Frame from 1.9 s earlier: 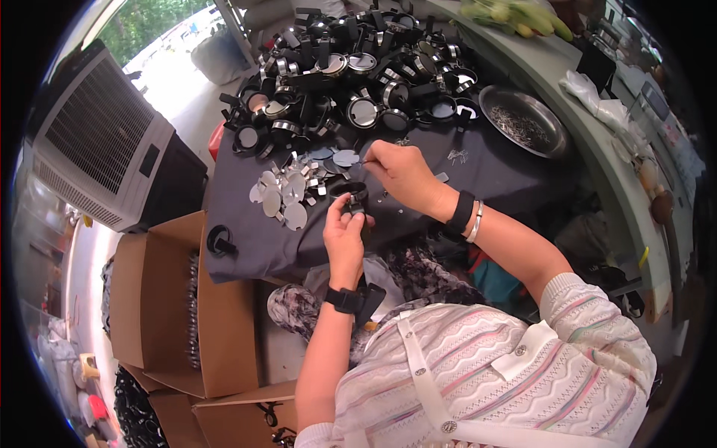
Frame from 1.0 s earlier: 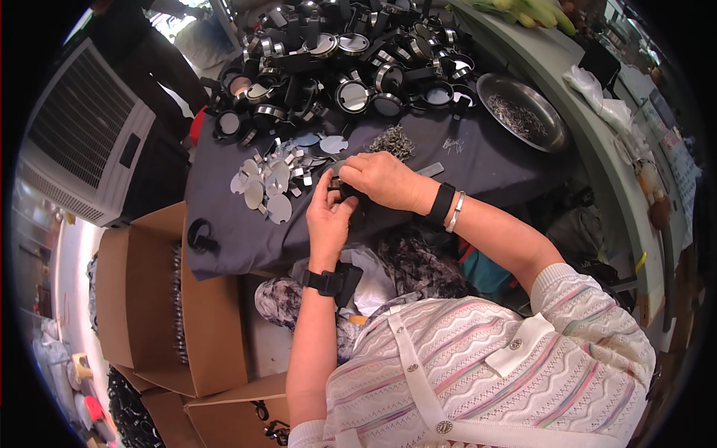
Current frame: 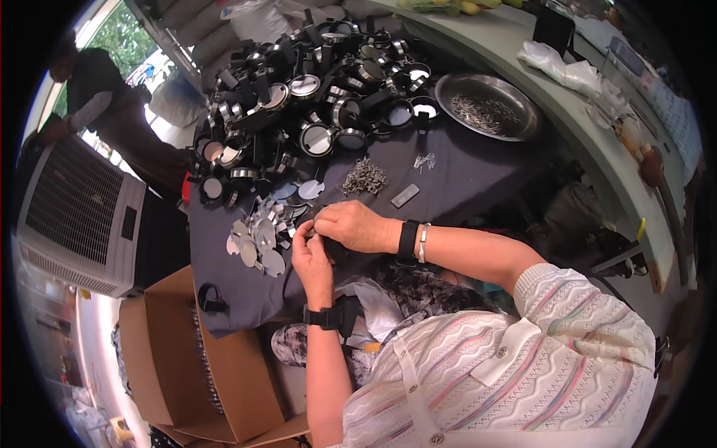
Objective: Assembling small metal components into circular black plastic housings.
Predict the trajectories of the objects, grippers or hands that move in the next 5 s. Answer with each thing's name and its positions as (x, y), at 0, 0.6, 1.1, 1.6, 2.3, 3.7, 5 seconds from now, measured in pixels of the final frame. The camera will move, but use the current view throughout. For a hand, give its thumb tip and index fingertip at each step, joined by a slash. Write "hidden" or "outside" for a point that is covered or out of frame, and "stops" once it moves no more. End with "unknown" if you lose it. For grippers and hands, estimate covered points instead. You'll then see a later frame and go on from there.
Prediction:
black circular housing with handle and metal band: (319, 232) (317, 217) (323, 212) stops
right hand: (328, 235)/(326, 228) (361, 188)/(359, 168) (376, 179)/(363, 163) (401, 350)/outside unknown

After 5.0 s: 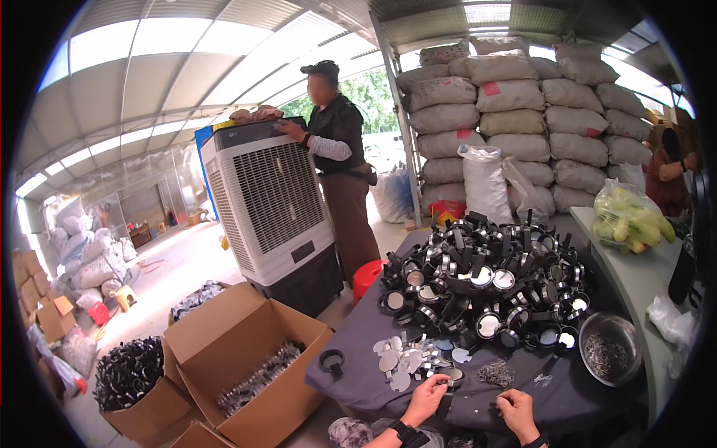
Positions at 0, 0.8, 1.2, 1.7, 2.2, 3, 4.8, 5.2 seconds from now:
left hand: (446, 386)/(449, 379) (446, 385)/(450, 379) (440, 381)/(445, 375) (444, 385)/(448, 380) (425, 378)/(429, 374) (444, 376)/(447, 372) (455, 384)/(457, 379) (460, 383)/(462, 378)
right hand: (499, 400)/(497, 402) (500, 400)/(500, 401) (500, 392)/(498, 393) (496, 380)/(493, 376) (478, 378)/(474, 374) (472, 369)/(468, 366) (518, 367)/(515, 363) (521, 364)/(518, 362)

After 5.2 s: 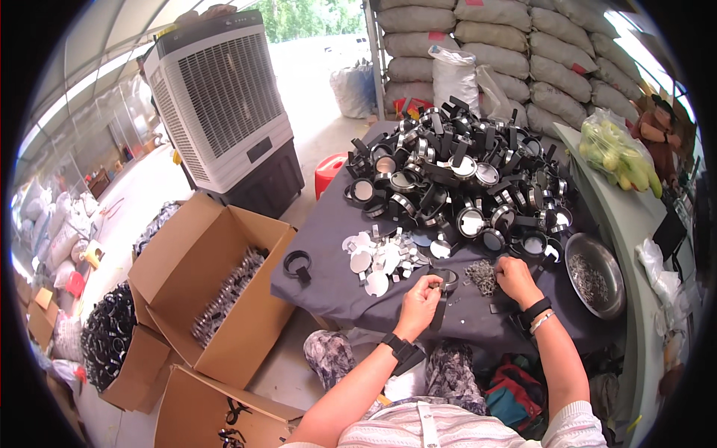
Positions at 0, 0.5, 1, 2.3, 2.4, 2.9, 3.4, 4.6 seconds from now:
right hand: (502, 273)/(499, 270) (503, 271)/(505, 268) (503, 271)/(503, 267) (476, 305)/(478, 304) (471, 298)/(471, 298) (452, 294)/(453, 289) (447, 289)/(449, 288) (457, 290)/(459, 290)

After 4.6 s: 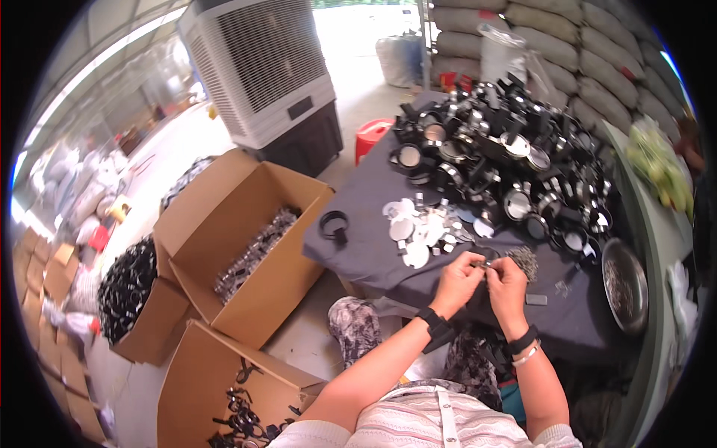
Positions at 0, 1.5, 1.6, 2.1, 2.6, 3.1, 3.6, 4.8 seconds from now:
black circular housing with handle and metal band: (484, 260) (473, 261) (475, 258) (468, 253) (472, 256) (472, 256) (472, 256) (468, 259)
round metal lid with tab: (484, 255) (474, 256) (476, 254) (470, 249) (474, 252) (473, 250) (473, 251) (470, 255)
left hand: (480, 270)/(482, 262) (468, 269)/(469, 263) (469, 268)/(469, 262) (459, 260)/(460, 252) (463, 264)/(463, 256) (464, 264)/(465, 257) (465, 264)/(467, 257) (459, 264)/(452, 257)
right hand: (489, 269)/(491, 269) (549, 295)/(550, 294) (551, 293)/(551, 292) (513, 277)/(514, 275) (477, 268)/(474, 265) (480, 264)/(482, 259) (475, 262)/(478, 261) (520, 299)/(523, 291)

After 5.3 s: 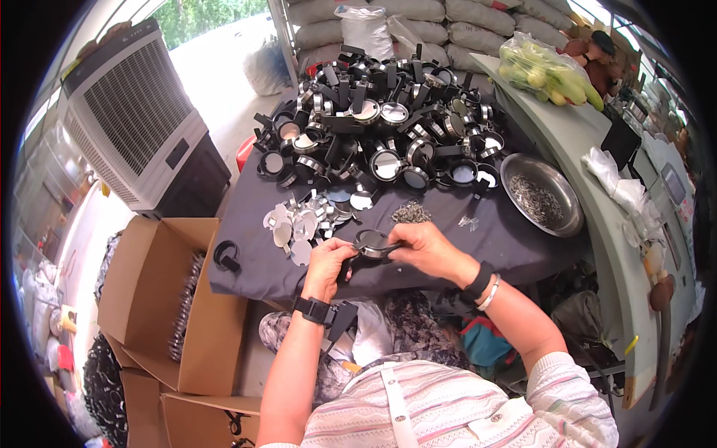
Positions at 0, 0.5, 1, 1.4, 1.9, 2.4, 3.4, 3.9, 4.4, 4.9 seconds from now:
black circular housing with handle and metal band: (372, 244) (367, 242) (365, 243) (363, 242) (380, 54) hidden hidden hidden hidden hidden
round metal lid with tab: (372, 240) (367, 236) (365, 237) (364, 237) (381, 50) hidden hidden hidden hidden hidden
flat rectangular metal bar: (392, 246) (369, 243) (361, 230) (395, 228) (433, 242) (449, 234) hidden hidden hidden hidden
black circular housing with handle and metal band: (225, 253) (225, 253) (225, 253) (225, 253) (225, 253) (225, 253) (203, 261) (242, 258) (264, 253) (355, 236)
round metal lid with tab: hidden hidden hidden hidden hidden hidden hidden hidden (364, 216) (382, 224)
left hand: (355, 249)/(352, 248) (356, 253)/(355, 249) (357, 253)/(349, 249) (345, 245)/(345, 247) (353, 63)/(340, 67) (227, 216)/(231, 211) (218, 276)/(216, 275) (244, 272)/(237, 270) (262, 262)/(259, 248) (363, 255)/(343, 224)
right hand: (395, 258)/(394, 247) (369, 253)/(370, 240) (357, 247)/(356, 236) (401, 233)/(407, 229) (434, 247)/(442, 243) (449, 237)/(449, 228) (397, 196)/(394, 194) (365, 218)/(365, 217) (384, 216)/(385, 214) (398, 230)/(402, 226)

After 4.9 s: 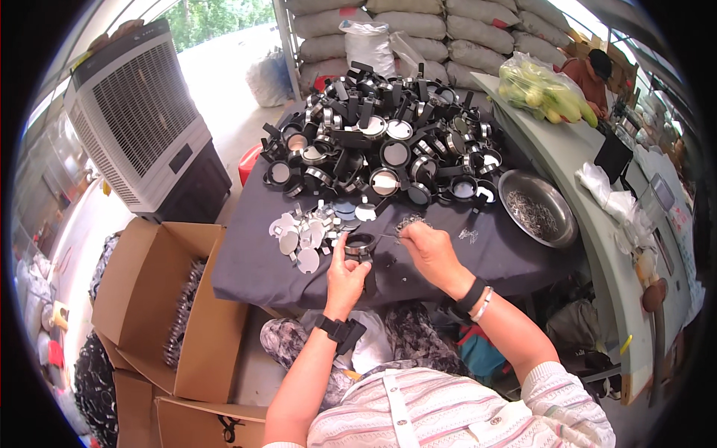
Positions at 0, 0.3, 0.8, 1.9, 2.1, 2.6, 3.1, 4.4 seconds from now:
round metal lid with tab: (388, 235) (358, 236) (362, 241) (369, 240) stops
left hand: (368, 265)/(348, 235) (372, 268)/(349, 238) (375, 268)/(362, 240) (365, 254)/(368, 245) (364, 252)/(368, 244) (372, 253)/(375, 246) (376, 247)/(378, 241) (370, 250)/(374, 242)
right hand: (402, 241)/(406, 237) (377, 247)/(378, 243) (378, 258)/(374, 250) (423, 231)/(421, 215) (425, 230)/(424, 221) (408, 242)/(409, 240) (414, 253)/(413, 252) (379, 250)/(382, 245)

